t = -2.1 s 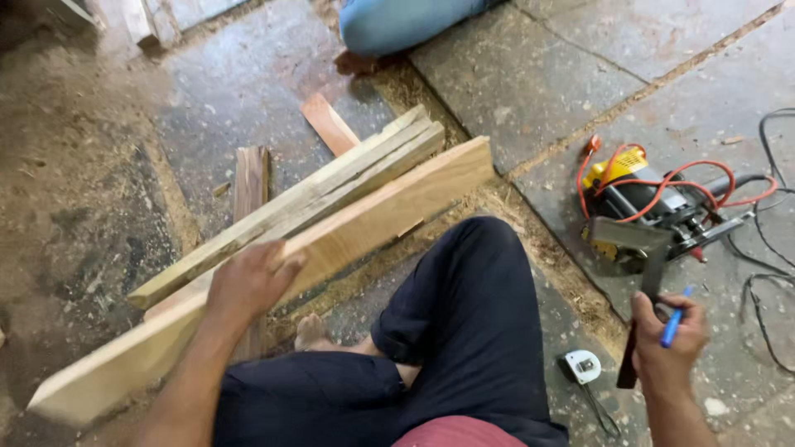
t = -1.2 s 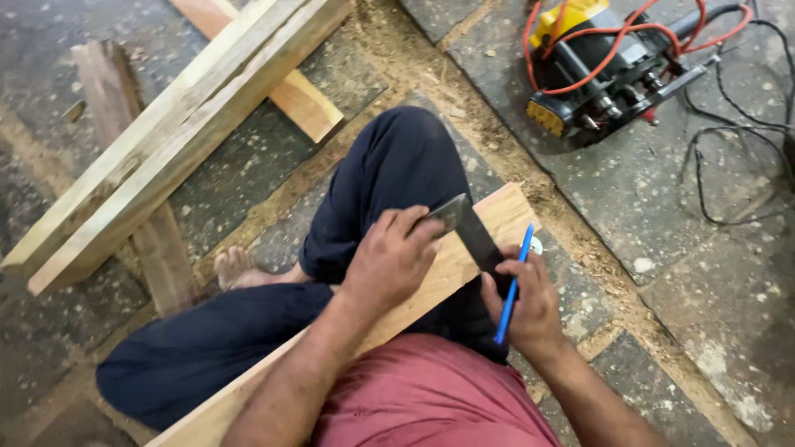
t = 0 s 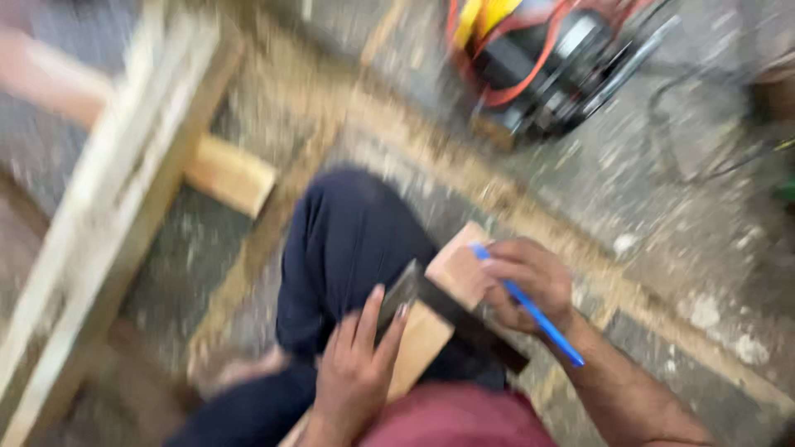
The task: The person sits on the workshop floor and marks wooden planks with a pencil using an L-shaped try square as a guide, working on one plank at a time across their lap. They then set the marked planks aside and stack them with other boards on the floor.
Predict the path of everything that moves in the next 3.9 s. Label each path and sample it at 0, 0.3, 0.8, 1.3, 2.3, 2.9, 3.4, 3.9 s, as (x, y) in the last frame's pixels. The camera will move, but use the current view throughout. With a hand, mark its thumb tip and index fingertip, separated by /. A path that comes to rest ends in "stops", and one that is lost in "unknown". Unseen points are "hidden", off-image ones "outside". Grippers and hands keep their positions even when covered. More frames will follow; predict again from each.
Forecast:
smooth pinkish wooden plank: (335, 410) (377, 348) (282, 419) (320, 434) (335, 414) (330, 419) (317, 425) (338, 379)
metal L-shaped try square: (437, 302) (432, 278) (437, 288) (442, 299) (434, 288) (436, 289) (438, 283) (436, 268)
blue pen: (528, 305) (756, 183) (611, 283) (544, 329) (506, 319) (513, 329) (605, 287) (654, 336)
left hand: (387, 344)/(400, 311) (398, 314)/(405, 291) (396, 275)/(393, 249) (399, 343)/(401, 316) (391, 338)/(401, 308) (392, 335)/(402, 305) (392, 329)/(400, 298) (394, 309)/(400, 285)
right hand: (493, 270)/(494, 258) (697, 150)/(712, 95) (357, 187)/(356, 150) (480, 296)/(488, 293) (458, 283)/(457, 282) (469, 299)/(469, 291) (520, 254)/(520, 251) (693, 331)/(688, 389)

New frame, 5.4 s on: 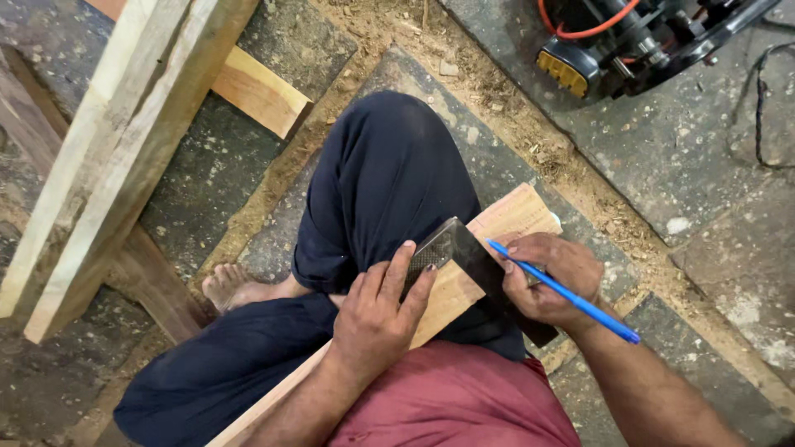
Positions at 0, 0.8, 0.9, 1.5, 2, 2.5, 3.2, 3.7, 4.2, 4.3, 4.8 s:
smooth pinkish wooden plank: (335, 366) (352, 346) (352, 346) (355, 350) (361, 350) (380, 325) (387, 313) (385, 319) stops
metal L-shaped try square: (472, 252) (482, 240) (481, 239) (484, 244) (491, 250) (510, 220) (518, 214) (517, 218) (522, 225) (514, 221) (521, 230)
blue pen: (564, 292) (562, 280) (560, 279) (568, 289) (628, 252) (597, 256) (590, 254) (587, 248) (632, 255) (590, 256) (638, 260)
left hand: (419, 292)/(430, 263) (427, 285)/(443, 253) (423, 285)/(443, 252) (423, 283)/(442, 253) (432, 288)/(447, 259) (453, 264)/(471, 230) (455, 264)/(476, 225) (451, 263)/(475, 224) (450, 265)/(477, 226) (445, 265)/(472, 228) (461, 267)/(479, 234)
right hand: (508, 257)/(515, 252) (508, 244)/(519, 242) (508, 244)/(519, 242) (519, 267)/(527, 260) (582, 226)/(581, 216) (551, 226)/(555, 214) (547, 223)/(547, 209) (544, 225)/(546, 209) (591, 229)/(576, 216) (567, 231)/(555, 213) (593, 235)/(573, 225)

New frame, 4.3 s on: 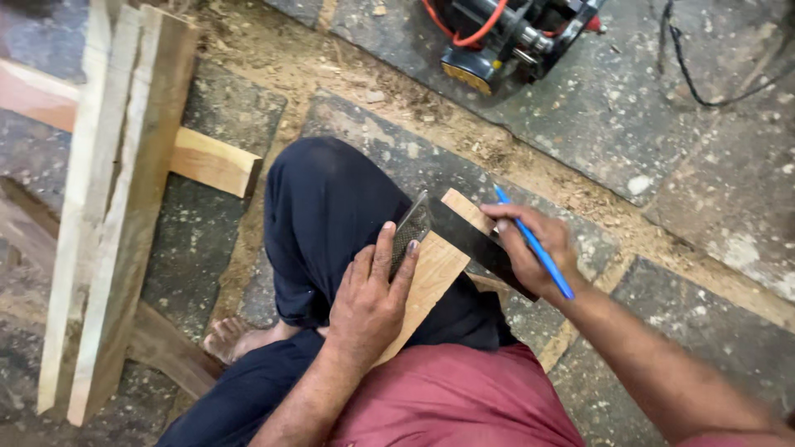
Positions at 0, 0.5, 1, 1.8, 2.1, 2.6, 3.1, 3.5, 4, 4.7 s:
smooth pinkish wooden plank: (348, 348) (346, 350) (344, 343) (348, 347) (346, 351) (321, 394) (293, 417) (286, 417) (288, 405) (293, 393)
metal L-shaped try square: (452, 226) (456, 234) (459, 229) (465, 229) (462, 232) (634, 74) (494, 217) (444, 271) (439, 286) (438, 280)
blue pen: (534, 242) (567, 240) (540, 240) (567, 264) (553, 280) (639, 216) (549, 315) (514, 331) (527, 324) (512, 328)
left hand: (396, 283)/(410, 244) (410, 282)/(418, 248) (414, 278)/(421, 240) (414, 279)/(424, 241) (412, 274)/(420, 242) (428, 347)/(397, 289) (393, 341)/(373, 297) (385, 335)/(389, 300) (391, 332)/(396, 303) (386, 335)/(397, 303)
right hand: (508, 223)/(493, 209) (522, 224)/(504, 218) (491, 224)/(494, 214) (522, 257)/(518, 240) (513, 269)/(526, 260) (585, 193)/(623, 191) (506, 297)/(534, 289) (479, 314)/(492, 310) (479, 288)/(475, 281) (468, 283)/(465, 284)

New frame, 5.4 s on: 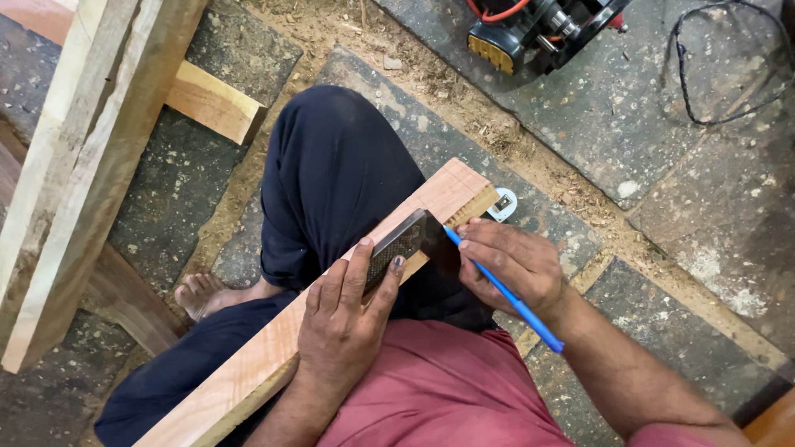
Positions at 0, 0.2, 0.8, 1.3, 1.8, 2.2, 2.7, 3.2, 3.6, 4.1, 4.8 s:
smooth pinkish wooden plank: (286, 338) (288, 339) (301, 326) (311, 323) (315, 321) (306, 337) (307, 373) (314, 343) (314, 354) (245, 396) (102, 236)
metal L-shaped try square: (440, 243) (437, 243) (471, 220) (472, 221) (464, 218) (468, 217) (539, 162) (633, 173) (619, 164) stops
blue pen: (503, 288) (523, 301) (551, 262) (544, 263) (539, 260) (562, 261) (584, 263) (630, 246) (626, 228) (491, 201) outside
left hand: (380, 293)/(397, 260) (385, 289)/(397, 258) (411, 268)/(426, 232) (410, 272)/(430, 235) (409, 269)/(424, 234) (412, 265)/(421, 228) (423, 294)/(409, 244) (276, 343)/(259, 326) (312, 382)/(270, 369) (269, 403)/(219, 393) (129, 206)/(137, 221)
right hand: (467, 249)/(468, 246) (482, 269)/(482, 264) (503, 223)/(507, 216) (497, 223)/(502, 220) (493, 226)/(501, 219) (508, 242)/(511, 228) (544, 235)/(570, 224) (608, 215)/(637, 216) (622, 193)/(612, 177) (459, 171)/(465, 124) outside

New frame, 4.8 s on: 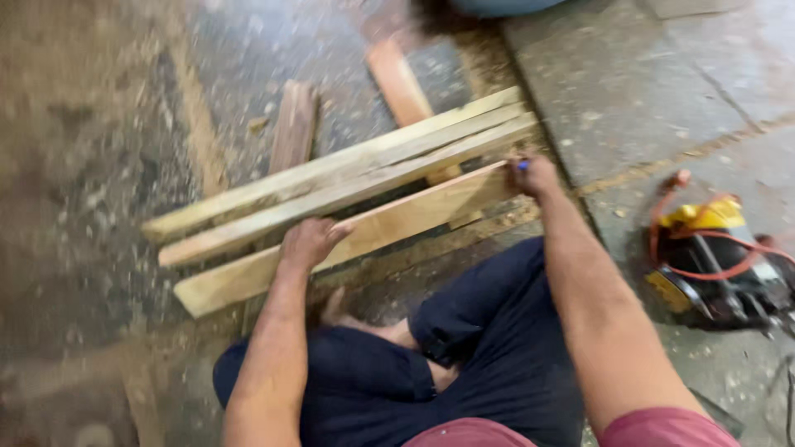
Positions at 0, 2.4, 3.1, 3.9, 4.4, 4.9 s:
rough pale wooden plank: (354, 189) (394, 363) (479, 401) (468, 393) (474, 379) (480, 369)
metal L-shaped try square: (720, 420) (720, 420) (766, 442) (617, 363) (609, 369) (603, 368)
blue pen: (523, 165) (660, 389) outside outside outside (675, 435)
left hand: (356, 225)/(335, 234) (334, 338)/(335, 313) (544, 408)/(553, 383) (568, 373)/(587, 346) (553, 389)/(565, 368) (551, 388)/(564, 366)
right hand: (494, 144)/(507, 151) (649, 367)/(655, 356) outside (609, 431)/(636, 424) (636, 412)/(644, 395) (624, 395)/(632, 385)

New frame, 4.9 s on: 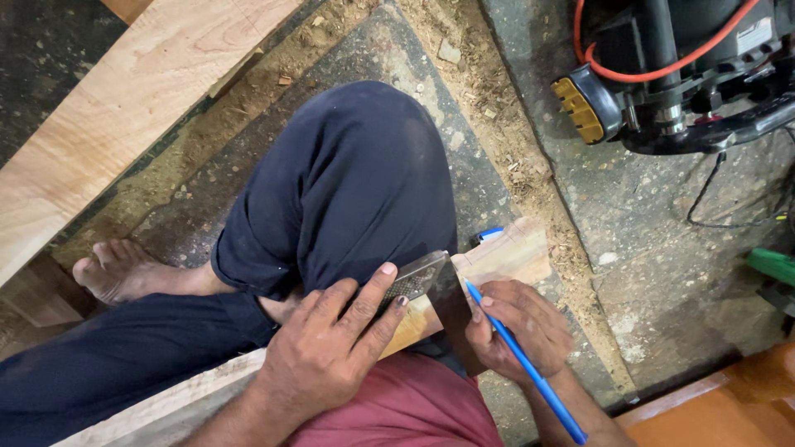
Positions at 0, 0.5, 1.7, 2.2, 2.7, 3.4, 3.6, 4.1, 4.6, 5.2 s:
rough pale wooden plank: (242, 395) (249, 394) (251, 408) (261, 399) (261, 397) (263, 406) (262, 407) (262, 399) (272, 388) (307, 368)
metal L-shaped try square: (447, 293) (449, 291) (459, 295) (457, 288) (457, 290) (459, 301) (458, 299) (462, 298) (462, 295) (504, 272)
blue pen: (525, 361) (510, 358) (516, 347) (510, 342) (515, 336) (509, 271) (530, 279) (540, 291) (573, 289) (556, 326)
left hand: (378, 338)/(398, 300) (375, 333)/(396, 297) (379, 315)/(403, 286) (376, 311)/(404, 287) (375, 311)/(402, 287) (381, 312)/(402, 288) (381, 312)/(402, 289) (383, 316)/(403, 291) (388, 326)/(405, 297) (421, 299)/(446, 269)
right hand: (482, 302)/(488, 298) (472, 298)/(478, 294) (475, 294)/(482, 296) (473, 292)/(481, 293) (473, 289)/(481, 289) (477, 304)/(475, 293) (482, 310)/(481, 300) (490, 268)/(491, 257) (555, 250)/(556, 233) (514, 271)/(523, 270)

